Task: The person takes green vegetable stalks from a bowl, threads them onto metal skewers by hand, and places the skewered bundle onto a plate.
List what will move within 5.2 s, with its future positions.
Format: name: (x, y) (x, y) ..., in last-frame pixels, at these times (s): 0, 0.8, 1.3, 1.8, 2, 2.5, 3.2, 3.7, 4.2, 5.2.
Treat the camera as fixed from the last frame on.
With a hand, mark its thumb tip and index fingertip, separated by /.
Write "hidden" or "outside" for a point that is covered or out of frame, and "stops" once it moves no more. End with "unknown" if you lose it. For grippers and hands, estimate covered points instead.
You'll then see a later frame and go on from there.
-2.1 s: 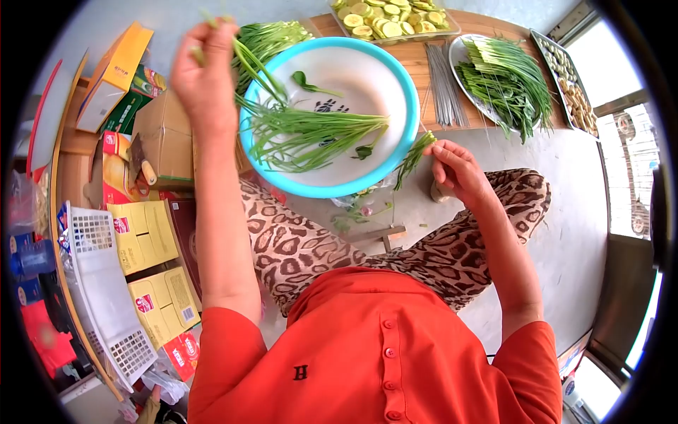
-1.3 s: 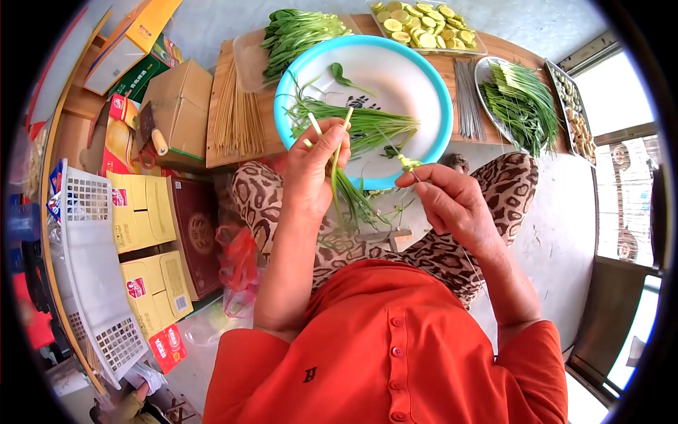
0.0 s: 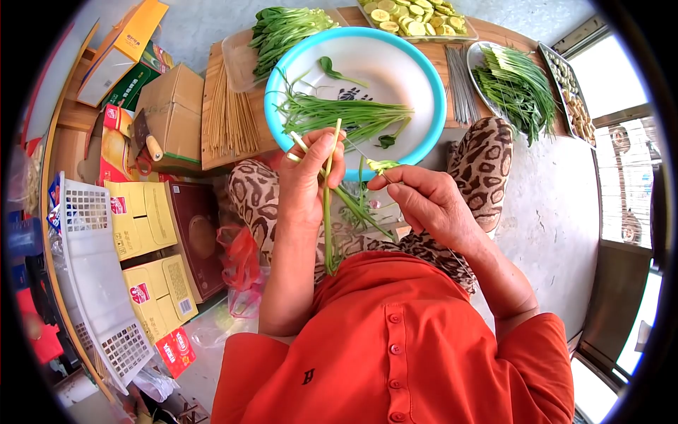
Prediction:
metal skewer with green stalks: hidden (378, 177) (378, 179) (385, 159) (394, 153) (443, 128) (452, 117) (464, 109) (458, 108) (474, 104)
bunch of green stalks: (329, 178) (322, 183) (323, 185) (335, 186) (318, 187) (338, 207) hidden hidden hidden (385, 145)
left hand: (327, 135)/(339, 135) (335, 144)/(341, 144) (339, 149)/(345, 147) (359, 147)/(364, 142) (333, 141)/(345, 141) (358, 181)/(359, 184) (360, 193)/(369, 179) (333, 218)/(332, 219) (346, 219)/(346, 218) (358, 179)/(356, 176)

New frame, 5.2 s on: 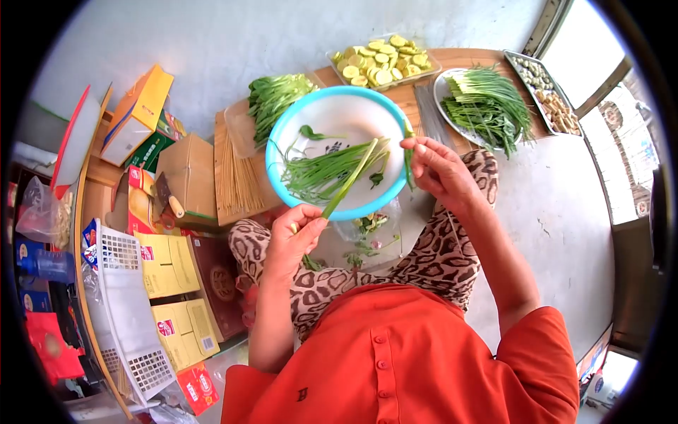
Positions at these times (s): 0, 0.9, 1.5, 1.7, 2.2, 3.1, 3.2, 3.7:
metal skewer with green stalks: (408, 143) (335, 178) (326, 173) (329, 173) (331, 169) (331, 176) (331, 176) (337, 161)
bunch of green stalks: (341, 193) (319, 215) (288, 189) (291, 183) (297, 177) (288, 184) (288, 184) (291, 190)
left hand: (324, 221)/(323, 220) (349, 216)/(341, 207) (282, 164)/(289, 156) (280, 156)/(289, 150) (289, 149)/(301, 145) (294, 156)/(298, 154) (296, 158)/(300, 156) (296, 170)/(307, 161)
right hand: (421, 146)/(405, 145) (342, 208)/(338, 209) (352, 189)/(339, 194) (355, 190)/(345, 194) (356, 184)/(345, 188) (355, 188)/(344, 193) (354, 188)/(344, 194) (359, 168)/(348, 175)

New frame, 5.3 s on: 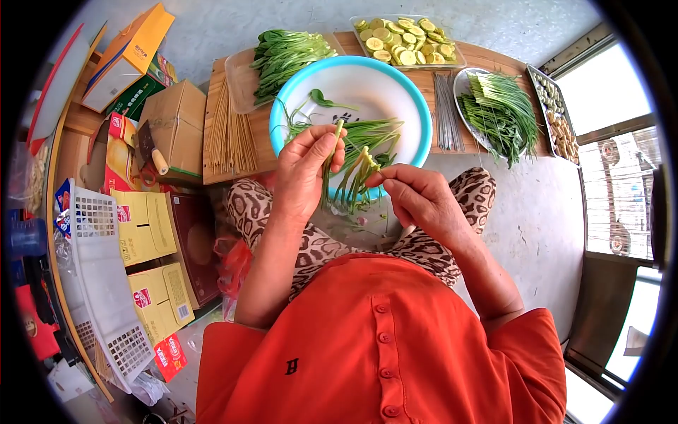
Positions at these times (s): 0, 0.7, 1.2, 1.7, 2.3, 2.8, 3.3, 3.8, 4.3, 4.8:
metal skewer with green stalks: (364, 166) (366, 169) (367, 171) (377, 169) (418, 195) (459, 200) (456, 195) (452, 197) (447, 192) (392, 159)
bunch of green stalks: (329, 159) (330, 152) (331, 155) (357, 160) hidden hidden hidden hidden hidden hidden
bunch of green stalks: hidden hidden hidden hidden hidden hidden (344, 132) (354, 131) (357, 103) (314, 157)
left hand: (330, 136)/(340, 132) (331, 140)/(338, 133) (333, 144)/(341, 142) (353, 151)/(360, 149) (404, 169)/(410, 167) (381, 128)/(379, 119) (377, 125)/(380, 122) (376, 123)/(370, 116) (384, 68)/(387, 67) (323, 110)/(337, 107)
right hand: (390, 184)/(374, 189) (392, 187)/(376, 191) (391, 187)/(374, 194) (402, 184)/(384, 194) (445, 209)/(428, 216) (483, 220)/(468, 225) (484, 216)/(468, 220) (478, 214)/(462, 219) (472, 206)/(456, 211) (424, 184)/(401, 188)

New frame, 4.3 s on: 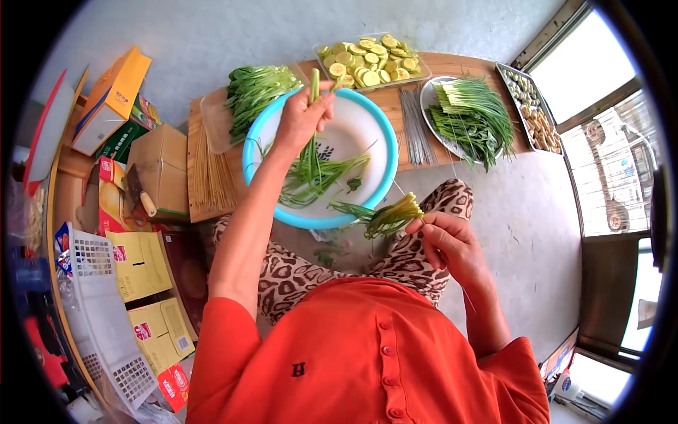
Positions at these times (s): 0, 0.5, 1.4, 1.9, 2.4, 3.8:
metal skewer with green stalks: (400, 213) (330, 193) (311, 192) (312, 195) (312, 198) (308, 201)
bunch of green stalks: (311, 138) (264, 200) (272, 206) (272, 208) hidden (268, 205)
left hand: (332, 100)/(337, 97) (264, 158)/(279, 151) (272, 168)/(291, 159) (275, 168)/(291, 162) unknown
right hand: (428, 224)/(412, 231) (361, 213)/(342, 220) (342, 210)/(325, 219) unknown

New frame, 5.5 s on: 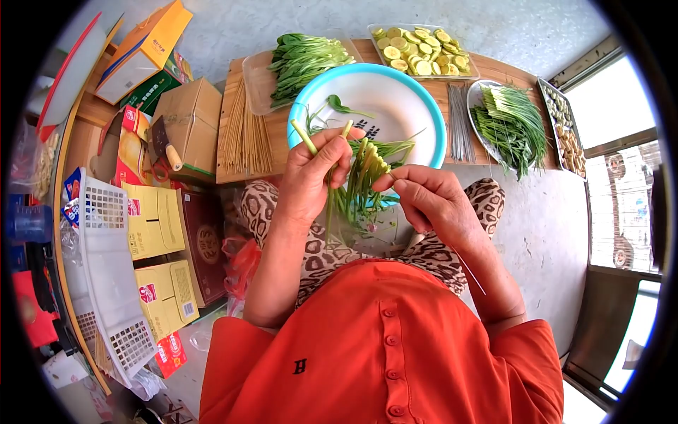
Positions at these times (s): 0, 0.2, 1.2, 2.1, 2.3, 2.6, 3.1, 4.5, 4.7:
bunch of green stalks: (326, 170) (323, 170) (311, 146) (340, 147) (341, 147) (340, 147) (342, 146) hidden hidden
left hand: (341, 139)/(359, 133) (341, 141)/(357, 136) (310, 128)/(326, 105) (338, 132)/(354, 128) (339, 133)/(355, 128) (339, 133)/(355, 129) (340, 132)/(358, 130) (368, 151)/(379, 148) (372, 151)/(380, 150)
right hand: (400, 182)/(381, 191) (400, 184)/(381, 193) (409, 174)/(389, 183) (401, 179)/(380, 189) (401, 179)/(380, 188) (400, 177)/(380, 187) (400, 179)/(380, 188) (410, 180)/(389, 190) (416, 182)/(398, 192)

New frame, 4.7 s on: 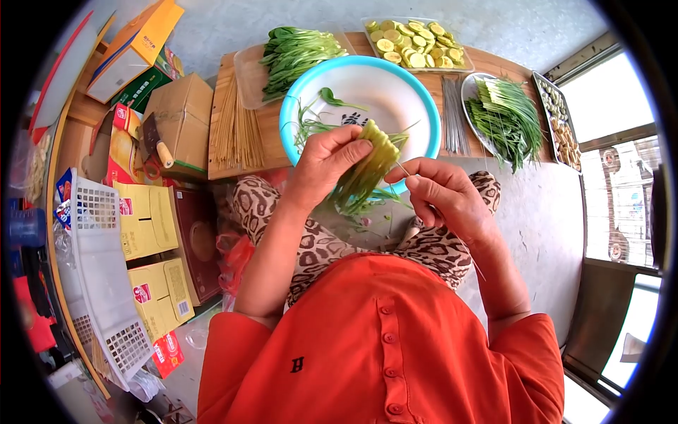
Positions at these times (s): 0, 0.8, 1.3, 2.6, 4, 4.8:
metal skewer with green stalks: (376, 154) (409, 183) (481, 208) (483, 192) (391, 207) (387, 200)
bunch of green stalks: (316, 128) (316, 128) (363, 139) (349, 106) (348, 212) (350, 201)
left hand: (366, 142)/(374, 142) (402, 211)/(409, 188) (383, 120)/(382, 115) (361, 72)/(363, 69) (347, 168)/(352, 164) (346, 162)/(350, 158)
right hand: (413, 174)/(394, 185) (441, 194)/(430, 211) (511, 229)/(500, 239) (510, 213)/(495, 223) (412, 228)/(399, 238) (406, 219)/(394, 230)

